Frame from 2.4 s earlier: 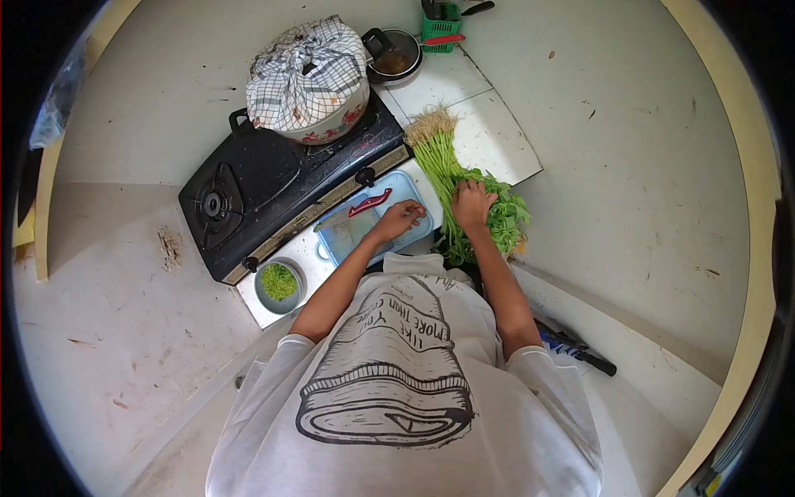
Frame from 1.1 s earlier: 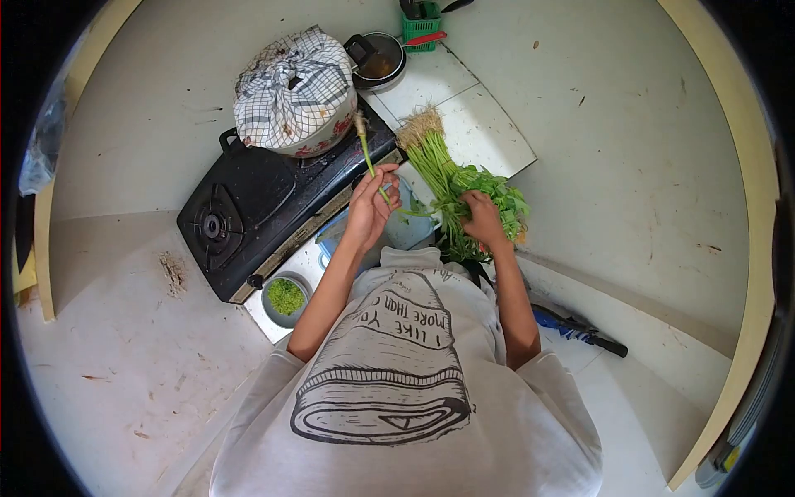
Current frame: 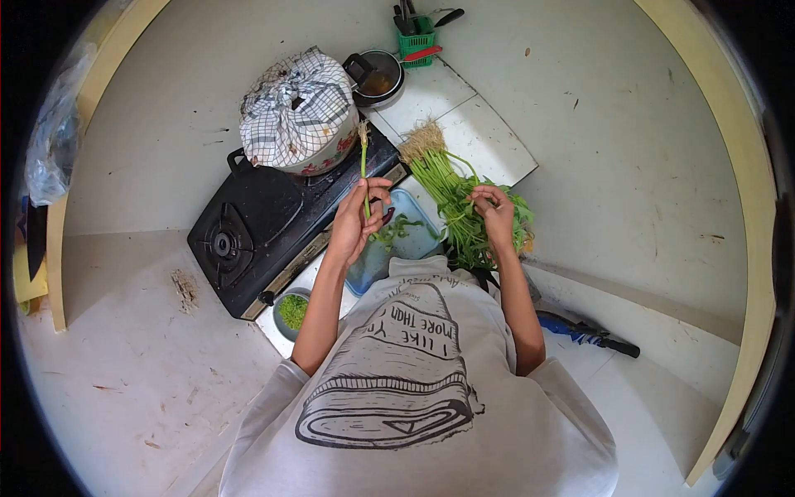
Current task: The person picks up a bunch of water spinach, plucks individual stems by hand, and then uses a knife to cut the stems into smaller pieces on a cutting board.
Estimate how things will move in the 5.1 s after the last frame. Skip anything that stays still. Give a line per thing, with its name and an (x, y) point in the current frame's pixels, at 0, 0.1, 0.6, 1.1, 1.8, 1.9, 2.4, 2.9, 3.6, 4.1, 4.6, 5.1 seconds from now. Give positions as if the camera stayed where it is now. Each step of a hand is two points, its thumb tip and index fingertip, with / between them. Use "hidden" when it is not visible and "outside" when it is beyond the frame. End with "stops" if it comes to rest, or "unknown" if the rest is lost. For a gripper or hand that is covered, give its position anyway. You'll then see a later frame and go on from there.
water spinach stalk with roots: (366, 199) (370, 198) (412, 192) (406, 183) (357, 210) (343, 233) (346, 291) (319, 291) (260, 292) (249, 307) (216, 358) (211, 368)
water spinach stalk with roots: (477, 184) (486, 184) (482, 183) (420, 205) (349, 223) (333, 242) (330, 301) (294, 312) (224, 329) (226, 325) (248, 318) (296, 307)
left hand: (362, 179)/(389, 184) (366, 177)/(393, 182) (412, 175)/(433, 170) (401, 172)/(418, 161) (332, 198)/(329, 181) (311, 227)/(304, 210) (309, 304)/(308, 294) (284, 305)/(285, 298) (240, 290)/(246, 282) (228, 309)/(234, 300) (197, 372)/(200, 361) (188, 381)/(190, 370)
right hand: (475, 197)/(476, 187) (485, 191)/(489, 180) (474, 207)/(478, 188) (444, 237)/(439, 222) (405, 206)/(390, 238) (392, 222)/(386, 251) (387, 271)/(380, 267) (366, 269)/(357, 264) (338, 288)/(314, 270) (285, 294)/(283, 288) (289, 272)/(290, 265) (321, 283)/(321, 283)

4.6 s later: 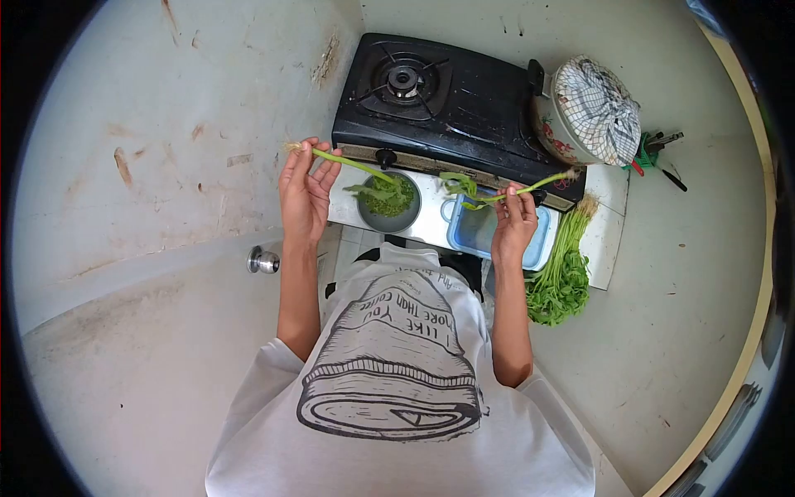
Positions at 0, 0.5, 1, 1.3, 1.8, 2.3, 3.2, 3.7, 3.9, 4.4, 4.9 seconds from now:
water spinach stalk with roots: (348, 162) (339, 164) (355, 166) (377, 165) (411, 169) (499, 194) (570, 233) (586, 245) (571, 235) (590, 246) (579, 240)
water spinach stalk with roots: (507, 195) (451, 208) (441, 216) (446, 220) (453, 222) stops
left hand: (301, 147)/(315, 140) (283, 142)/(298, 135) (315, 142)/(330, 137) (348, 139)/(362, 136) (383, 140)/(396, 137) (472, 162)/(482, 161) (572, 228)/(569, 229) (543, 212)/(553, 210) (558, 199)/(562, 191) (590, 238)/(592, 231) (581, 239)/(581, 231)
right hand: (511, 191)/(511, 185) (453, 205)/(450, 204) (446, 211)/(434, 218) (452, 224)/(441, 230) (512, 223)/(507, 219) (532, 226)/(525, 222) (579, 231)/(572, 222) (618, 269)/(616, 257) (585, 295)/(582, 277) (599, 259)/(598, 249) (583, 253)/(581, 249)

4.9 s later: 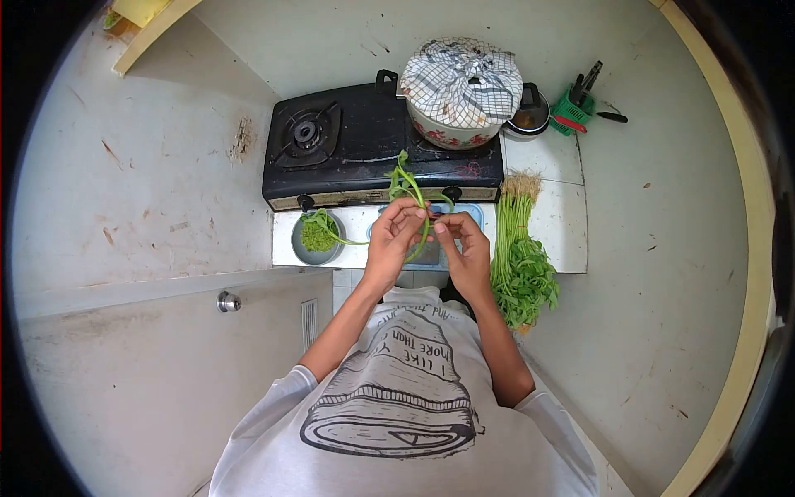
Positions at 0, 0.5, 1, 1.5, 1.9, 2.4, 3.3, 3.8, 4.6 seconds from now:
water spinach stalk with roots: (425, 216) (434, 220) (424, 217) (410, 217) (411, 219) (437, 217) (423, 231) (429, 233) (437, 203)
left hand: (421, 214)/(425, 206) (427, 206)/(432, 201) (419, 203)/(425, 198) (408, 210)/(417, 208) (411, 212)/(418, 211) (432, 229)/(435, 223) (428, 222)/(434, 223) (434, 221)/(442, 224) (442, 187)/(450, 189)
right hand: (436, 228)/(436, 225) (447, 231)/(449, 229) (478, 242)/(480, 243) (473, 236)/(478, 236) (472, 247)/(475, 249) (447, 225)/(453, 223) (434, 231)/(439, 230) (440, 231)/(446, 230) (472, 235)/(477, 234)

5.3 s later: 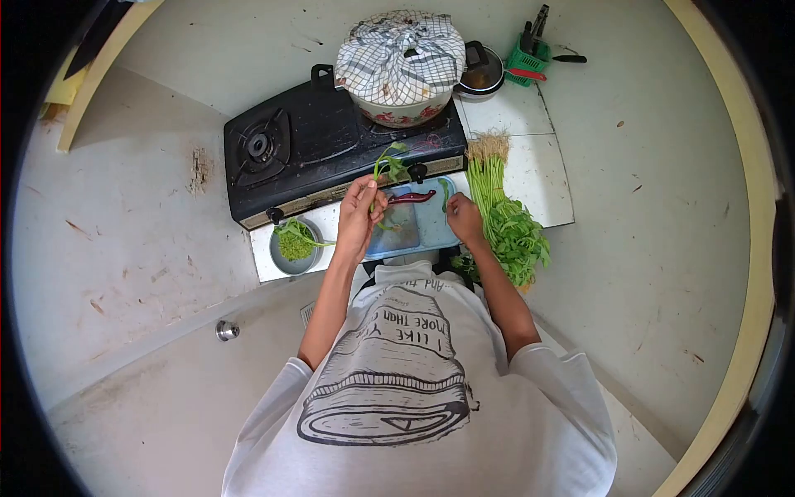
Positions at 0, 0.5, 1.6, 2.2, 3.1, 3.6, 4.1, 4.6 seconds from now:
water spinach stalk with roots: (374, 199) (392, 198) (412, 210) (389, 222) (379, 215) (391, 208) (378, 213) (388, 214)
left hand: (373, 183)/(382, 181) (388, 192)/(392, 183) (402, 198)/(405, 192) (382, 215)/(388, 208) (374, 203)/(381, 194) (387, 216)/(391, 207) (371, 203)/(378, 200) (381, 202)/(386, 197)
right hand: (450, 206)/(451, 203) (438, 207)/(438, 205) (434, 214)/(438, 213) (453, 221)/(451, 221) (451, 226)/(453, 221) (400, 198)/(397, 195) (387, 207)/(388, 203) (393, 212)/(394, 208)

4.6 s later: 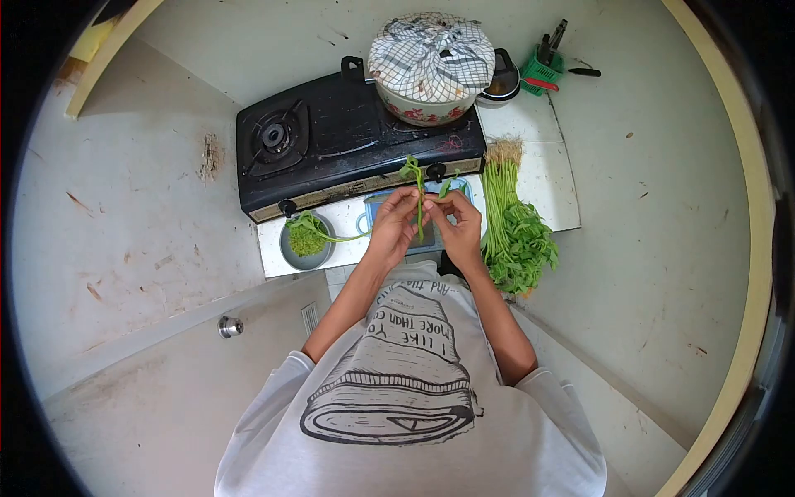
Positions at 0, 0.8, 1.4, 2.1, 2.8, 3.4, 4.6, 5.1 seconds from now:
water spinach stalk with roots: (420, 207) (416, 205) (414, 214) (434, 211) (470, 208) (466, 204) (453, 212) (457, 217)
left hand: (414, 195)/(419, 191) (412, 192)/(417, 189) (412, 199)/(416, 191) (432, 199)/(438, 195) (469, 208)/(475, 205) (468, 199)/(464, 196) (459, 208)/(460, 203) (465, 212)/(464, 208)
right hand: (427, 205)/(428, 201) (469, 202)/(466, 205) (471, 201)/(468, 198) (468, 214)/(465, 208) (482, 198)/(473, 194) (476, 196)/(470, 194) (468, 207)/(461, 207) (477, 206)/(469, 209)

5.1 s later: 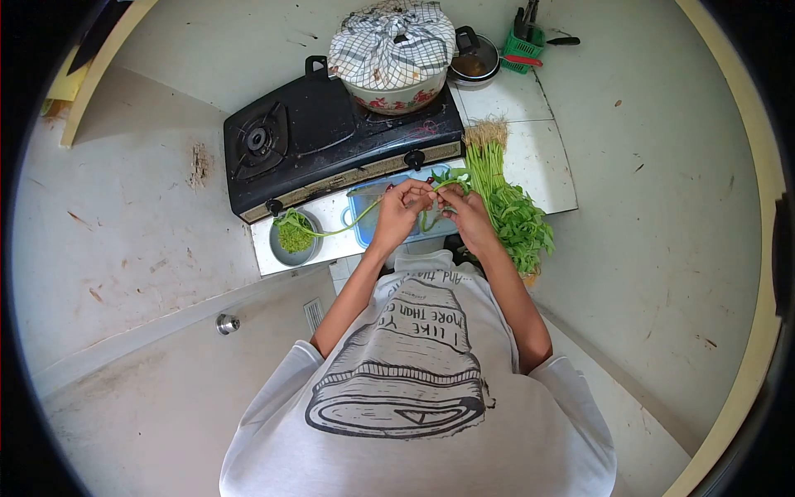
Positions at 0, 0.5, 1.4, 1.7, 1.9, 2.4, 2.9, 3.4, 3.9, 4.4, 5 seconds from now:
water spinach stalk with roots: (425, 203) (405, 206) (386, 201) (387, 198) (392, 199) (416, 201) (428, 197) (427, 209) (414, 212) (403, 215) (412, 207)
left hand: (432, 197)/(432, 193) (405, 187)/(408, 185) (382, 185)/(386, 179) (384, 180)/(390, 175) (389, 179)/(393, 174) (420, 192)/(423, 184) (423, 182)/(428, 177) (424, 188)/(426, 185) (412, 192)/(413, 189) (402, 194)/(405, 191) (409, 182)/(414, 182)
right hand: (444, 190)/(437, 193) (448, 210)/(447, 209) (453, 212)/(455, 208) (455, 212)/(452, 201) (438, 209)/(434, 200) (431, 171)/(425, 174) (438, 186)/(438, 184) (453, 189)/(450, 188) (478, 200)/(473, 197) (452, 190)/(450, 184) (446, 196)/(444, 193)

